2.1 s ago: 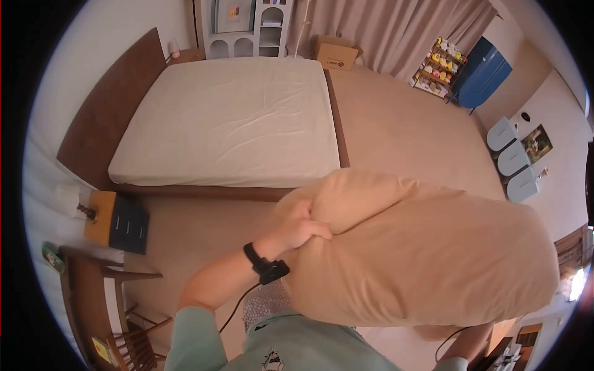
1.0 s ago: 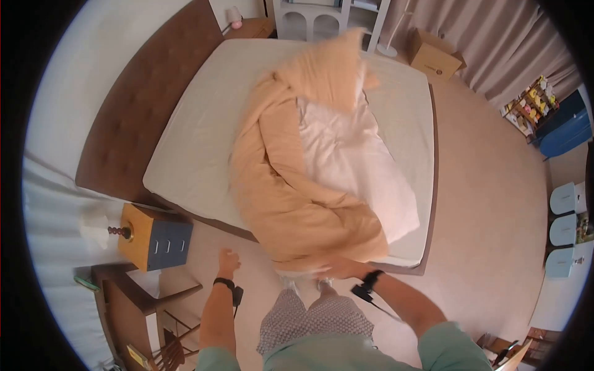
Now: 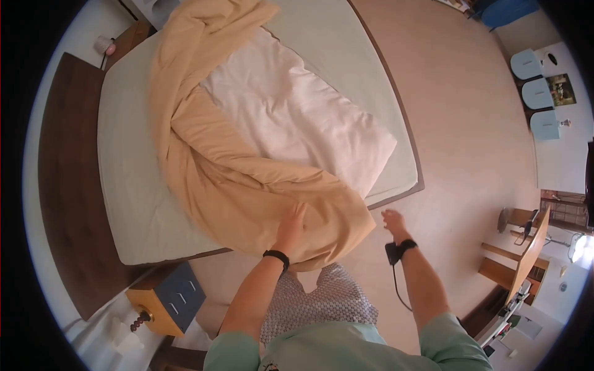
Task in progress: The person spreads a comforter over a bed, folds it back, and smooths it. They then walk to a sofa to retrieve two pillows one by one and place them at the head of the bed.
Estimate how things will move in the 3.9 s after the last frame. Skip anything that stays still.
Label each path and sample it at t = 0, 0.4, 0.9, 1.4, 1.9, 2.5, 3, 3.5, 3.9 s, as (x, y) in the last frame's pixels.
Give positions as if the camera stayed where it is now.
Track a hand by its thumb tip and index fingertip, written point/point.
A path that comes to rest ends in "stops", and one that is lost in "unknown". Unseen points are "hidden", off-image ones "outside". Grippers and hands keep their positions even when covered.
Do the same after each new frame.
tan and cream comforter: (255, 144) (266, 142) (256, 142) (263, 130) (263, 118) (255, 135) (257, 128) (255, 126) (256, 136)
left hand: (304, 225)/(305, 204) (304, 187)/(312, 164) (276, 189)/(277, 182) (49, 259)/(49, 254) (163, 283)/(159, 282) (178, 273)/(171, 271) (184, 200)/(170, 179) (208, 211)/(204, 202) (235, 291)/(231, 284)
right hand: (382, 213)/(383, 210) (373, 165)/(379, 170) (382, 162)/(382, 160) (508, 113)/(503, 110) (481, 161)/(477, 165) (436, 189)/(434, 192) (418, 192)/(419, 190) (419, 193)/(420, 193) (413, 193)/(410, 196)

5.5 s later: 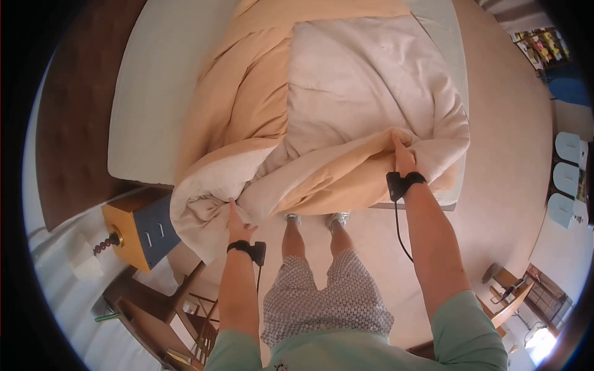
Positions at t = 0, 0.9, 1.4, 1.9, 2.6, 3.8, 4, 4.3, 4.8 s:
tan and cream comforter: (320, 97) (342, 104) hidden hidden (332, 39) (277, 46) (294, 44) stops
left hand: (233, 201)/(237, 209) (239, 291)/(234, 283) unknown
right hand: (393, 136)/(401, 149) (462, 249)/(458, 239) unknown

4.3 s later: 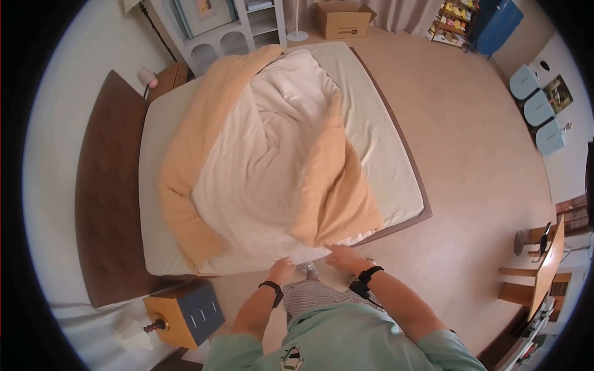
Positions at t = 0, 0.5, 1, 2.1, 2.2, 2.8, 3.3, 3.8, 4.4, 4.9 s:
tan and cream comforter: (269, 162) (269, 162) (269, 162) (269, 162) (269, 162) (269, 162) (269, 162) (269, 162) (274, 145) (302, 114)
left hand: (294, 265)/(291, 264) (329, 291)/(326, 297) (417, 243)/(413, 244) (467, 210)/(466, 209) (465, 213)/(464, 212) (452, 123)/(450, 127) (439, 131)/(439, 134) (397, 88)/(395, 91) (349, 90)/(346, 92) (388, 51)/(391, 51)
right hand: (329, 259)/(328, 254) (450, 281)/(447, 281) (457, 304)/(454, 304) (516, 202)/(514, 204) (517, 191)/(515, 192) (500, 139)/(498, 141) (467, 88)/(466, 91) (433, 48)/(431, 50) (403, 34)/(403, 36) (348, 39)/(350, 52)

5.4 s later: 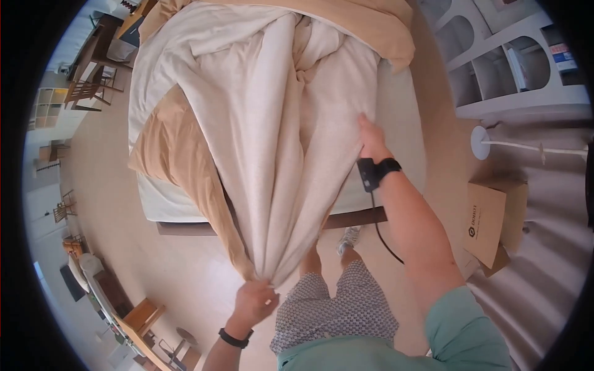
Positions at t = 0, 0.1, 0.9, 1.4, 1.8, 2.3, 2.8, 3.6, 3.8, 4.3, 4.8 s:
tan and cream comforter: (260, 107) (267, 109) (306, 117) (292, 136) (273, 121) (237, 128) (210, 148) (209, 143) (270, 96) stops
left hand: (276, 296)/(270, 301) (266, 286)/(261, 291) (280, 280)/(279, 276) (278, 299)/(280, 292) (273, 263)/(267, 250) (209, 163)/(209, 158) (161, 253)/(162, 255) (211, 252)/(208, 247) (235, 258)/(235, 255) (291, 271)/(288, 269) (379, 257)/(374, 253)
right hand: (358, 115)/(354, 121) (390, 115)/(381, 118) (387, 214)/(381, 218) (405, 204)/(397, 207) (441, 219)/(438, 225) (374, 270)/(376, 267) (319, 265)/(323, 262) (315, 291)/(318, 287) (344, 304)/(345, 300) (407, 330)/(404, 328) (419, 328)/(415, 326)

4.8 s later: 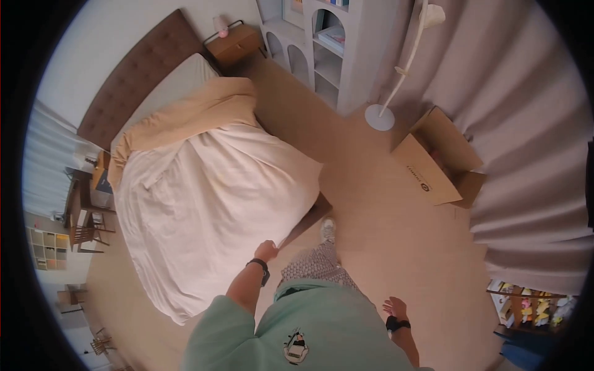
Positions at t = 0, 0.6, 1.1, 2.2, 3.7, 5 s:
tan and cream comforter: (209, 190) (209, 190) (209, 190) (180, 130) (172, 80) (183, 117)
left hand: (276, 249)/(274, 249) (305, 175)/(305, 177) (313, 166)/(311, 168) (218, 108)/(218, 117) (212, 64)/(207, 72) (253, 86)/(259, 92)
right hand: (392, 298)/(390, 298) (438, 217)/(435, 220) (440, 144)/(439, 148) (312, 50)/(314, 53) (186, 5)/(185, 7) (181, 28)/(185, 31)

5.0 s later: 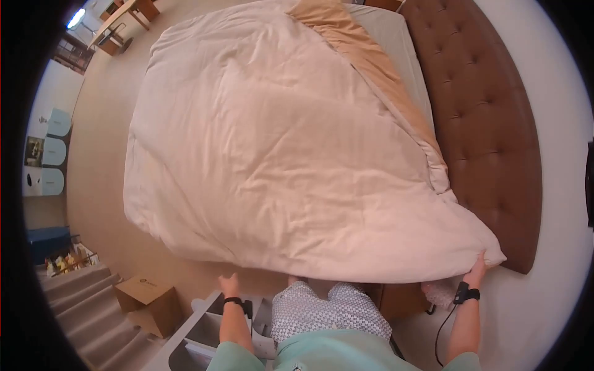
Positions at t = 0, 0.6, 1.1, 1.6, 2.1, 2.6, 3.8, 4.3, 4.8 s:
tan and cream comforter: (292, 153) (321, 140) (335, 147) (270, 142) (255, 130) (255, 130) (255, 130) (128, 162) (127, 142)
left hand: (236, 273)/(225, 271) (344, 222)/(342, 219) (391, 185)/(395, 176) (270, 256)/(259, 240) (247, 293)/(246, 289) (225, 324)/(227, 323) (149, 315)/(151, 315) (137, 319)/(140, 319) (107, 286)/(108, 286)
right hand: (484, 249)/(478, 248) (345, 307)/(332, 288) (368, 279)/(368, 267) (351, 288)/(353, 276) (371, 286)/(371, 283) (327, 263)/(326, 262) (133, 236)/(135, 232) (135, 216)/(135, 210) (128, 226)/(130, 222)

